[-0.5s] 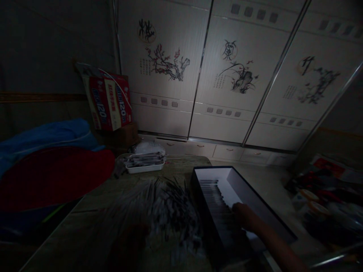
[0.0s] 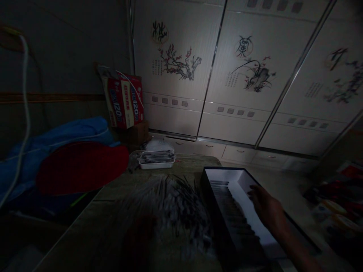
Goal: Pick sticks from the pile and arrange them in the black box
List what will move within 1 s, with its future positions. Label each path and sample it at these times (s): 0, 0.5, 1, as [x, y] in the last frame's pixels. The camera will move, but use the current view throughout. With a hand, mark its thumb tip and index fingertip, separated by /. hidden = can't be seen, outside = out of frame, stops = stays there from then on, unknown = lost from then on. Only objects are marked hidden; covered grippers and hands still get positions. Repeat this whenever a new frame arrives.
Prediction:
right hand: [252, 194]/[249, 189] [172, 250]/[166, 235] [166, 253]/[162, 234]

